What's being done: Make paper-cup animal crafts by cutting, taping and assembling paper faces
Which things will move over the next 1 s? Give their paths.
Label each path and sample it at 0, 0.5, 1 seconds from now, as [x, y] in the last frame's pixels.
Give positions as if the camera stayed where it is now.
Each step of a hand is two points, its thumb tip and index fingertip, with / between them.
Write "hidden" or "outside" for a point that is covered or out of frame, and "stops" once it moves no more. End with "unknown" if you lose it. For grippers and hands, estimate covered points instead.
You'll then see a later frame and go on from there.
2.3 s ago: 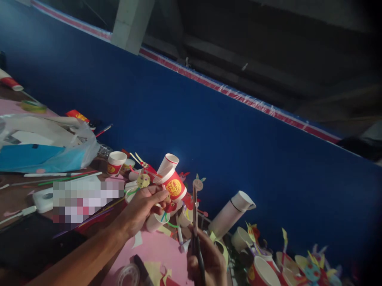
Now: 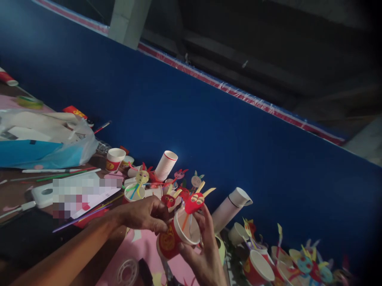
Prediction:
red paper cup with red yellow-eared animal face: [177, 234] [186, 218] [178, 218]
left hand: [166, 232]/[165, 233] [176, 198]/[178, 203] [175, 198]/[176, 199]
right hand: [181, 242]/[203, 204] [194, 224]/[217, 204] [181, 230]/[206, 209]

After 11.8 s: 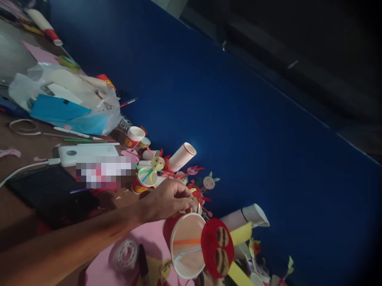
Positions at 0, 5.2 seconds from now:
red paper cup with red yellow-eared animal face: [186, 241] [187, 186]
left hand: [195, 204]/[193, 208] [176, 167]/[176, 167]

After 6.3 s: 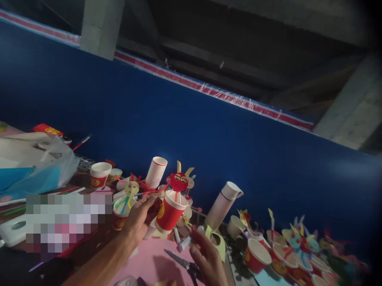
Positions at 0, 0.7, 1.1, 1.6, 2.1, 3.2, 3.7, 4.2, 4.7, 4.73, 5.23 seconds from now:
red paper cup with red yellow-eared animal face: [171, 211] [184, 217] [180, 218] [167, 230] [161, 234] [165, 228] [175, 224] [171, 225] [174, 223] [174, 224] [164, 230]
left hand: [158, 198]/[157, 196] [168, 207]/[170, 204] [160, 213]/[162, 210] [148, 223]/[153, 216] [146, 224]/[147, 224] [146, 229]/[149, 221] [159, 230]/[156, 213] unknown
right hand: [191, 248]/[190, 234] [183, 231]/[188, 214] [179, 233]/[183, 217] [165, 247]/[171, 223] [160, 251]/[168, 224] [164, 247]/[171, 227] [172, 241]/[179, 225] [169, 243]/[177, 223] [176, 241]/[177, 224] [175, 242]/[176, 224] [165, 249]/[169, 225]

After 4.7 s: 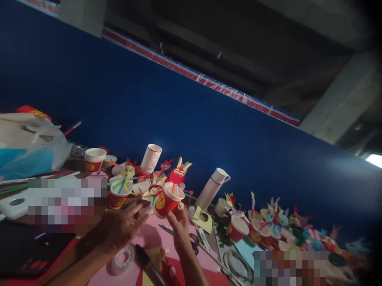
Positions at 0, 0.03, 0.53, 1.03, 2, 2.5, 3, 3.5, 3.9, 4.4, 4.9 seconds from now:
red paper cup with red yellow-eared animal face: [168, 199] [168, 200] [159, 205] [160, 206] [194, 195] [197, 196] [154, 210] [139, 197] [140, 198] [141, 198] [139, 196]
left hand: [148, 213]/[151, 204] [148, 213]/[151, 204] [153, 220]/[153, 204] [155, 225]/[155, 206] [134, 201]/[135, 211] [139, 202]/[138, 212] unknown
right hand: [170, 213]/[171, 201] [169, 214]/[171, 201] [160, 219]/[164, 201] [160, 219]/[163, 201] [194, 204]/[192, 202] [196, 205]/[196, 201] [153, 226]/[160, 207] [186, 195]/[184, 194] [178, 200]/[176, 199] [185, 201]/[181, 203] [184, 203]/[183, 205]

